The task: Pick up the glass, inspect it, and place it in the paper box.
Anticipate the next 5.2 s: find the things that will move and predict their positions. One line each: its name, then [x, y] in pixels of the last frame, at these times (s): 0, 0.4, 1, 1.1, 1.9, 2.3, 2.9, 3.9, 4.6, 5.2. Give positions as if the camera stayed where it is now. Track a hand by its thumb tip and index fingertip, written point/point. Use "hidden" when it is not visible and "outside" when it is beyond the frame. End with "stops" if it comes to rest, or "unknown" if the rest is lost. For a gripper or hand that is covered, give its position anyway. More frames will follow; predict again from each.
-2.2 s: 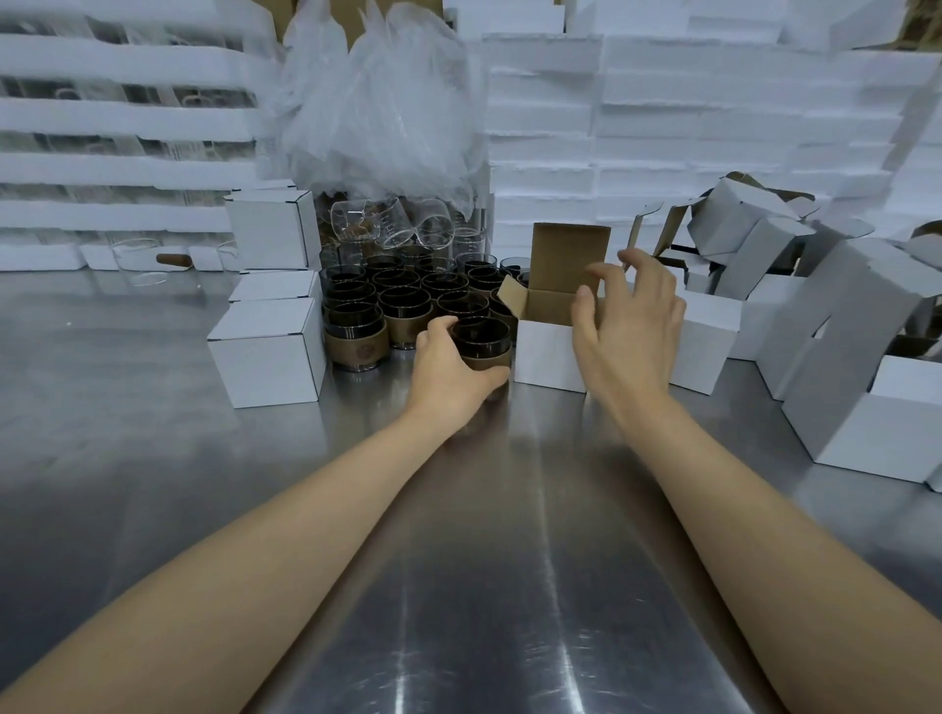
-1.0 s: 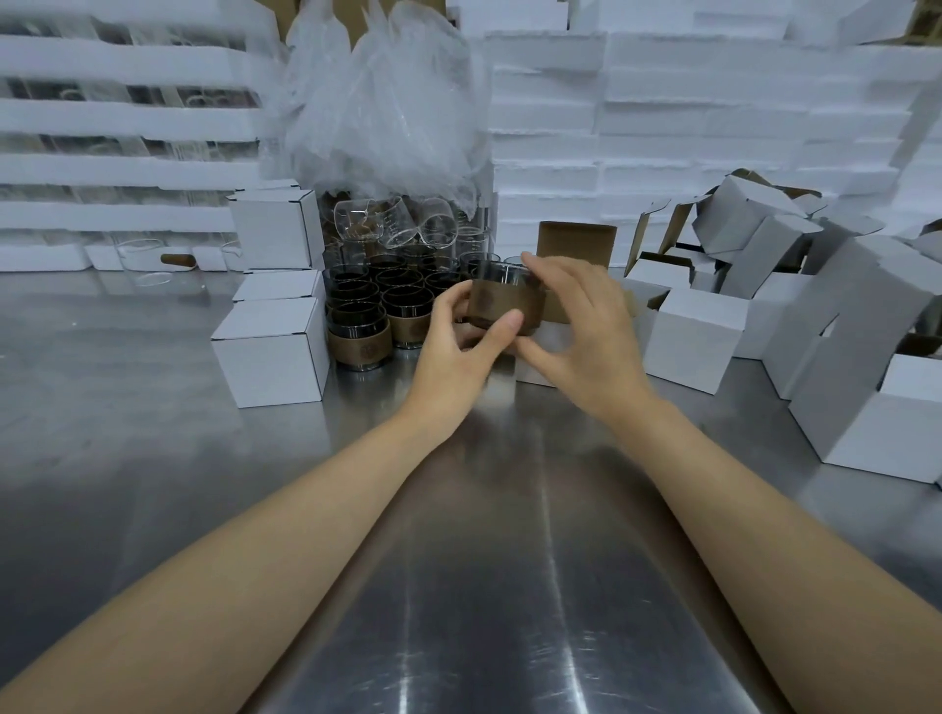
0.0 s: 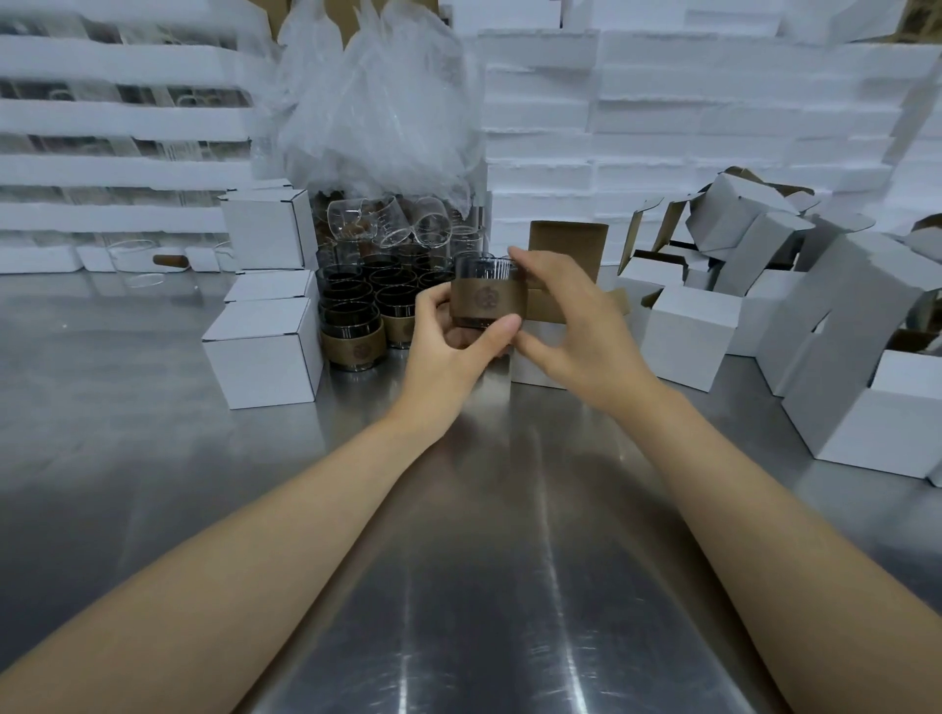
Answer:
dark glass with brown sleeve: [487, 293] [486, 297] [515, 305] [516, 305] [501, 303] [515, 297] [512, 309] [477, 281] [496, 302] [561, 275]
left hand: [507, 322]/[468, 291] [533, 332]/[465, 280] [521, 344]/[487, 271] [526, 341]/[476, 261] [520, 339]/[473, 257] [530, 334]/[475, 258] [517, 345]/[486, 276] [504, 296]/[478, 278] [483, 302]/[521, 365] [502, 314]/[526, 337]
right hand: [510, 326]/[514, 243] [513, 336]/[509, 254] [515, 340]/[534, 267] [517, 336]/[536, 265] [517, 334]/[536, 271] [526, 319]/[546, 265] [518, 343]/[518, 261] [526, 273]/[515, 323] [512, 274]/[503, 269] [580, 261]/[569, 252]

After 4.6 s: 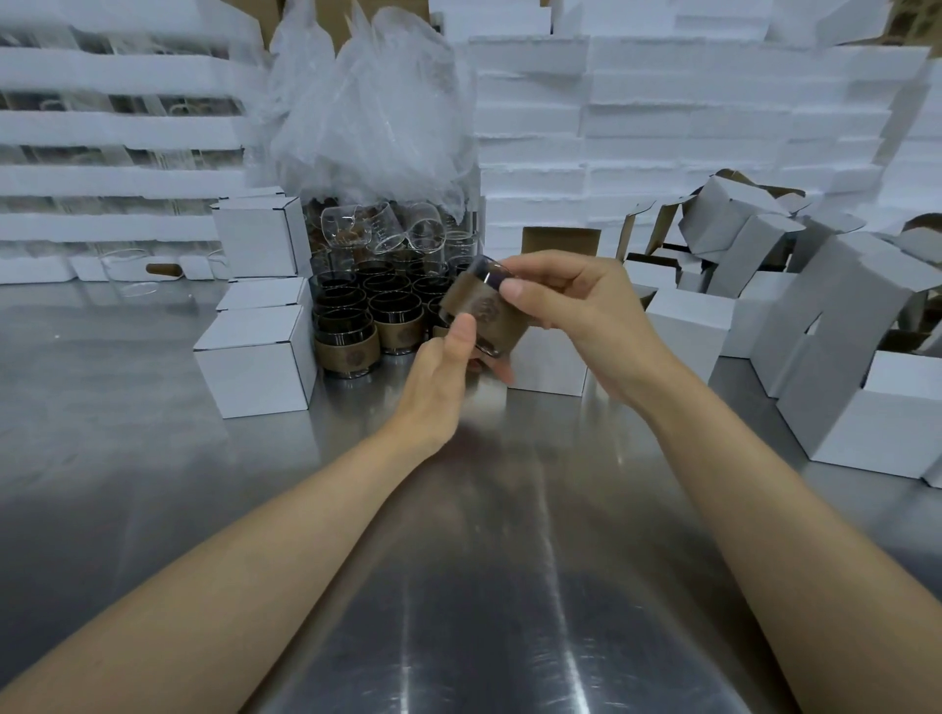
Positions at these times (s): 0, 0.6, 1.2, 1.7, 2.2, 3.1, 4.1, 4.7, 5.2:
dark glass with brown sleeve: [487, 308] [553, 280] [548, 324] hidden hidden hidden hidden hidden hidden
small white paper box: [549, 349] [549, 349] [549, 349] [524, 360] [504, 363] [491, 365] [325, 243] [247, 259] [247, 260]
left hand: [473, 308]/[514, 370] [494, 320]/[519, 342] [488, 328]/[495, 316] [484, 322]/[498, 332] [473, 324]/[468, 305] [477, 324]/[492, 321] [437, 322]/[465, 322] unknown
right hand: [503, 280]/[494, 275] [572, 266]/[561, 256] [639, 277]/[610, 249] [548, 312]/[564, 264] [534, 293]/[529, 299] [518, 318]/[496, 322] [332, 254]/[364, 202] [256, 262]/[273, 221] [528, 346]/[517, 371]

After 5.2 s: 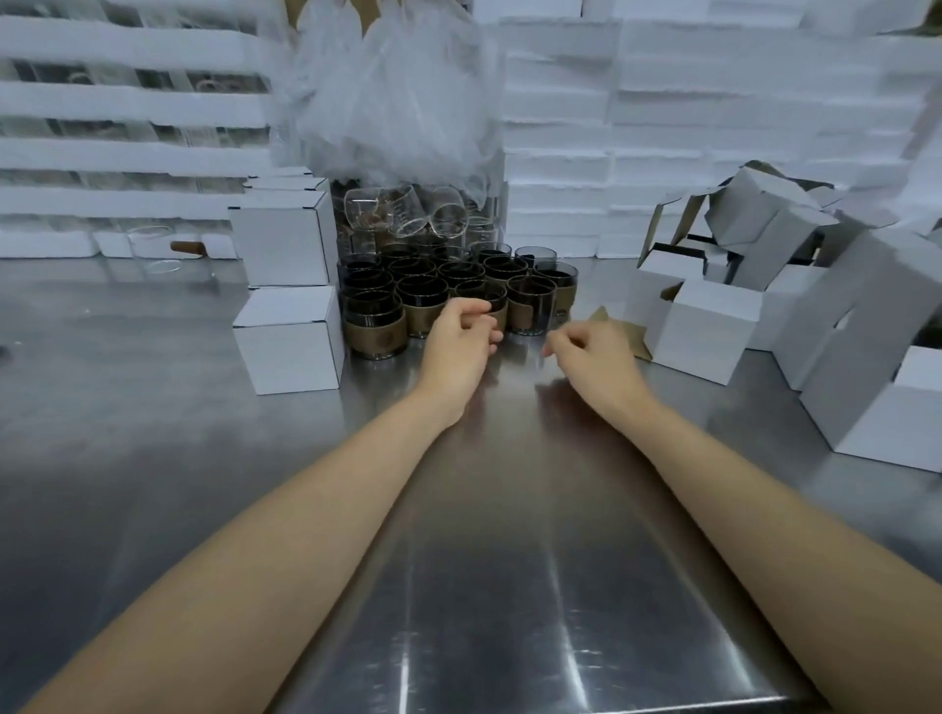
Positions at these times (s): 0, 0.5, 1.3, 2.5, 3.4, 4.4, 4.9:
dark glass with brown sleeve: [483, 305] [485, 310] [532, 301] [524, 293] [523, 291] [517, 296] [543, 295]
left hand: [479, 319]/[490, 304] [492, 319]/[485, 305] [515, 303]/[492, 283] [512, 300]/[524, 301] [479, 303]/[517, 314] [505, 302]/[502, 303] [555, 343]/[516, 267]
right hand: [556, 332]/[544, 356] [537, 346]/[536, 315] [517, 321]/[550, 282] [509, 334]/[545, 268] [524, 323]/[548, 254] [513, 331]/[543, 265] [523, 341]/[544, 279]

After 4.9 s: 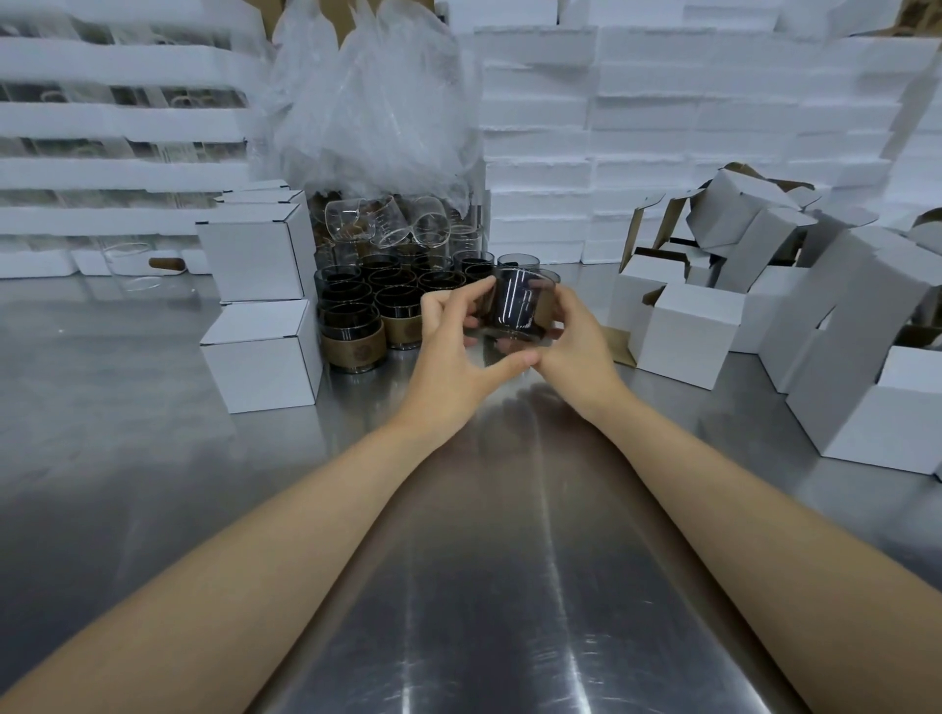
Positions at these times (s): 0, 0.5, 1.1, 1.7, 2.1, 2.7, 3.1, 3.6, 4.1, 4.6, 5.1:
dark glass with brown sleeve: [521, 303] [509, 308] [489, 322] [511, 302] [505, 304] [500, 304] [512, 313] [498, 306] [492, 308] [492, 302] [477, 264]
small white paper box: [689, 336] [689, 336] [689, 336] [689, 336] [689, 336] [689, 336] [689, 336] [689, 336] [692, 332] [691, 347] [645, 329]
left hand: [534, 352]/[492, 276] [503, 334]/[472, 283] [485, 351]/[472, 287] [526, 342]/[489, 276] [513, 345]/[475, 275] [465, 339]/[464, 280] [498, 356]/[486, 277] [508, 346]/[474, 276] [501, 342]/[469, 278] [502, 336]/[465, 274] [492, 305]/[427, 247]
right hand: [503, 350]/[523, 287] [503, 344]/[523, 274] [486, 364]/[496, 289] [543, 280]/[487, 307] [539, 291]/[494, 306] [526, 319]/[500, 297] [537, 321]/[494, 310] [564, 303]/[542, 297] [624, 317]/[609, 303] [642, 314]/[623, 295] [637, 260]/[620, 244]

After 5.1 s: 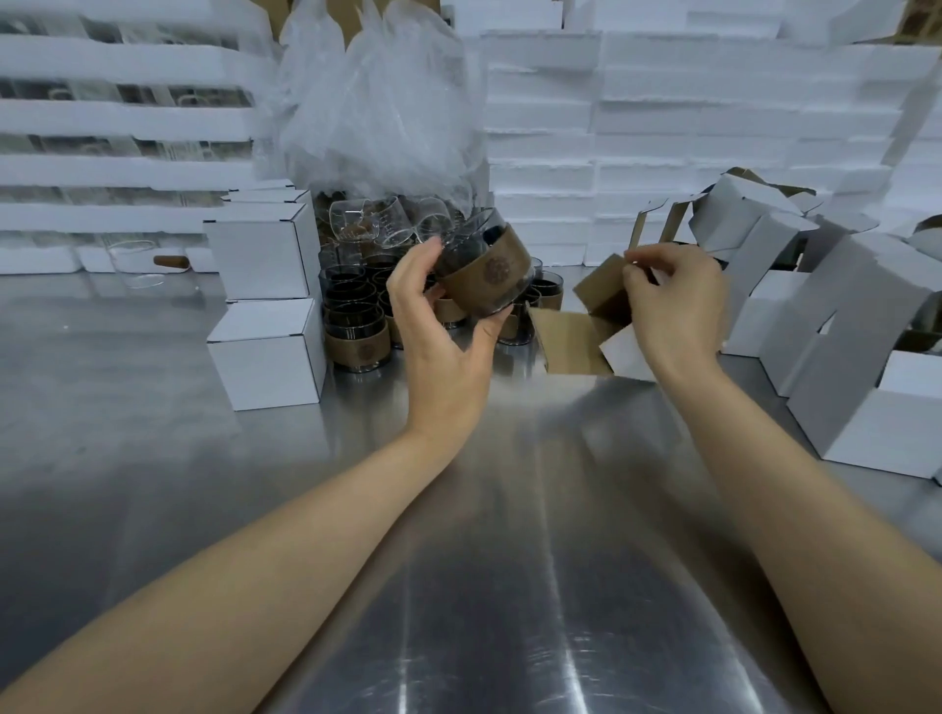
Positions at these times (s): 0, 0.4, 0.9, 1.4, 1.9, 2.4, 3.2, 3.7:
dark glass with brown sleeve: [483, 265] [497, 271] [512, 291] [559, 266] [527, 284] [528, 280] [506, 318] hidden
small white paper box: [648, 331] [572, 322] [537, 348] [537, 345] [502, 348] stops
left hand: [497, 306]/[433, 248] [499, 312]/[448, 245] [507, 328]/[488, 256] [548, 348]/[507, 273] [486, 311]/[445, 274] [462, 304]/[462, 301] [471, 310]/[475, 298] [477, 317]/[492, 319]
right hand: [640, 262]/[624, 246] [633, 295]/[626, 284] [526, 289]/[535, 236] [544, 291]/[585, 242] [509, 313]/[547, 264] [511, 309]/[549, 265] [576, 276]/[575, 246] [532, 321]/[532, 281]

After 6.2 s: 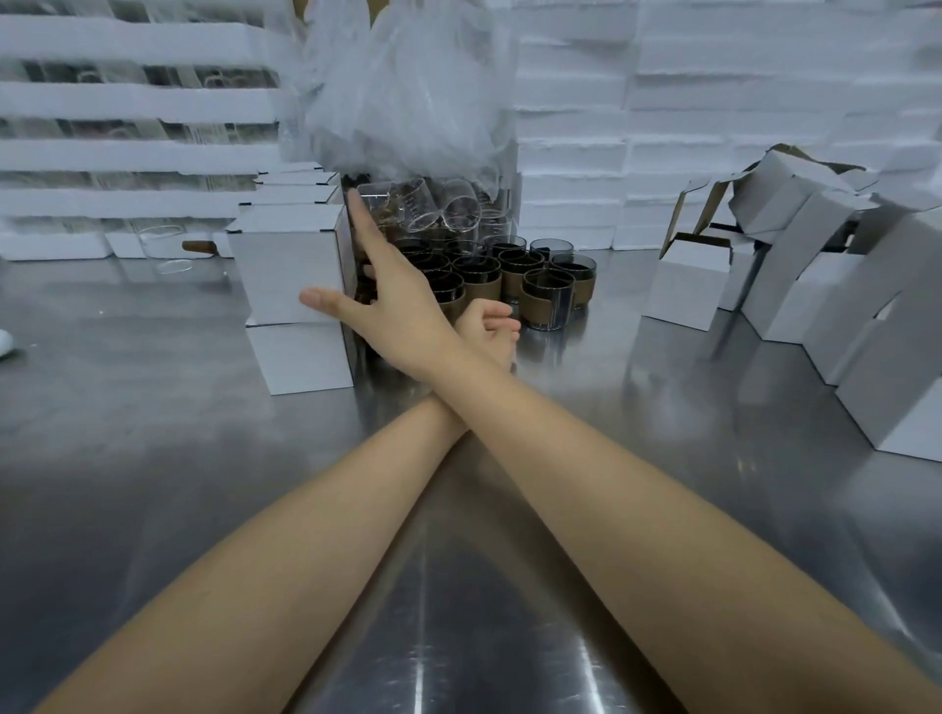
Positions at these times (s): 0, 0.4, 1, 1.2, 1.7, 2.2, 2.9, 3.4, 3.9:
small white paper box: [687, 284] [687, 284] [687, 284] [686, 284] [595, 322] [553, 338] [538, 326] [508, 305] [521, 318]
dark glass with brown sleeve: [546, 299] [546, 299] [546, 299] [546, 299] [546, 299] hidden hidden [567, 305] [595, 319]
right hand: [305, 285]/[352, 192] [617, 298]/[599, 275] [712, 295]/[746, 246] [683, 288]/[730, 240] [562, 310]/[580, 249] [598, 292]/[578, 278] [610, 287]/[575, 291] [560, 326]/[576, 293] [568, 327]/[607, 305]

